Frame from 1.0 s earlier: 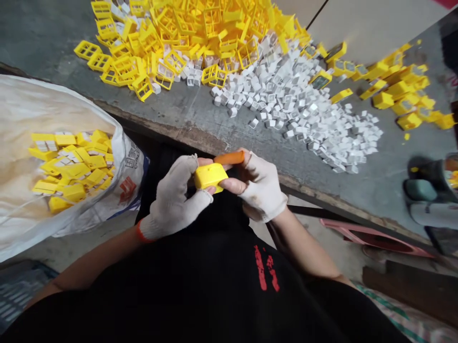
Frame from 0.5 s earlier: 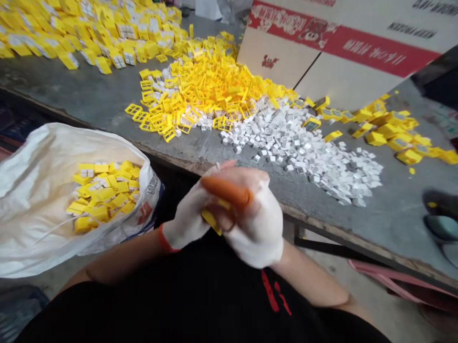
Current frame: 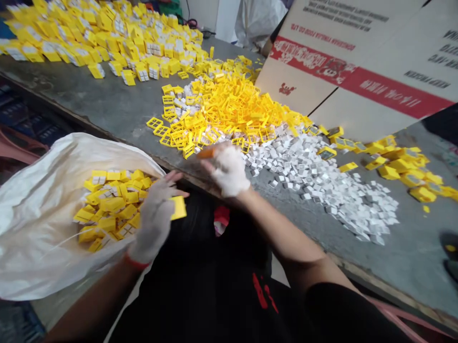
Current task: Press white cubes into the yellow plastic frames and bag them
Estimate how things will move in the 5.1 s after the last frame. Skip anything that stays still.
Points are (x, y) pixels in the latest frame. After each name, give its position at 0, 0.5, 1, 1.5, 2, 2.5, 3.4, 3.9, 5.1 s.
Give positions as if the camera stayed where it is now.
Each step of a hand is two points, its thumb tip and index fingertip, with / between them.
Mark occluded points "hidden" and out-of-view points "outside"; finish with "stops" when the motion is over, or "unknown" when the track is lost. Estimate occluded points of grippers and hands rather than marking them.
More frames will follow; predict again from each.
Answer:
yellow plastic grid frame: hidden hidden (225, 174) (248, 235) (236, 216) (244, 218) (227, 211) (231, 216) (202, 201)
yellow plastic grid frame: hidden hidden (236, 171) (225, 172) stops
small white cube: hidden hidden hidden hidden (269, 183) (257, 220) (225, 214) (228, 219) (199, 206)
small white cube: hidden hidden hidden hidden hidden hidden (257, 176) (260, 205) (198, 198)
right hand: (198, 165)/(193, 163) (209, 139)/(208, 137) (242, 168)/(239, 168) (254, 219)/(251, 219) (265, 186)/(261, 179) (257, 224)/(253, 217) (253, 179)/(251, 174) (258, 211)/(260, 201) (220, 164)/(223, 159)

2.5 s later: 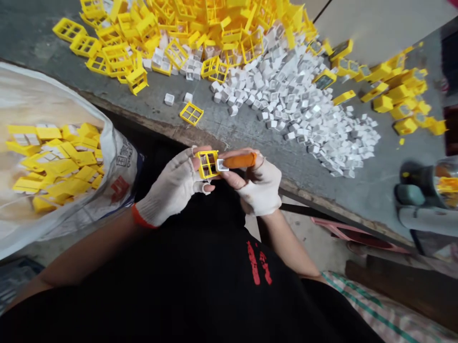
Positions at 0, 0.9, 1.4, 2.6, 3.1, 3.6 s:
yellow plastic grid frame: (208, 165) (189, 161) (194, 166) (159, 153) (177, 158) (184, 167)
small white cube: (222, 165) (186, 165) (190, 170) (155, 159) (172, 164) (180, 172)
small white cube: hidden (230, 117) (225, 146) (153, 149) (170, 152) (181, 160)
small white cube: (188, 97) (188, 97) (188, 97) (183, 91) (198, 145) (188, 176)
left hand: (205, 154)/(207, 150) (185, 147)/(190, 152) (188, 155)/(194, 156) (150, 145)/(159, 146) (169, 143)/(179, 149) (179, 151)/(187, 158)
right hand: (220, 170)/(218, 163) (225, 122)/(224, 115) (220, 153)/(227, 142) (177, 99)/(183, 94) (196, 157)/(205, 142) (196, 180)/(189, 177)

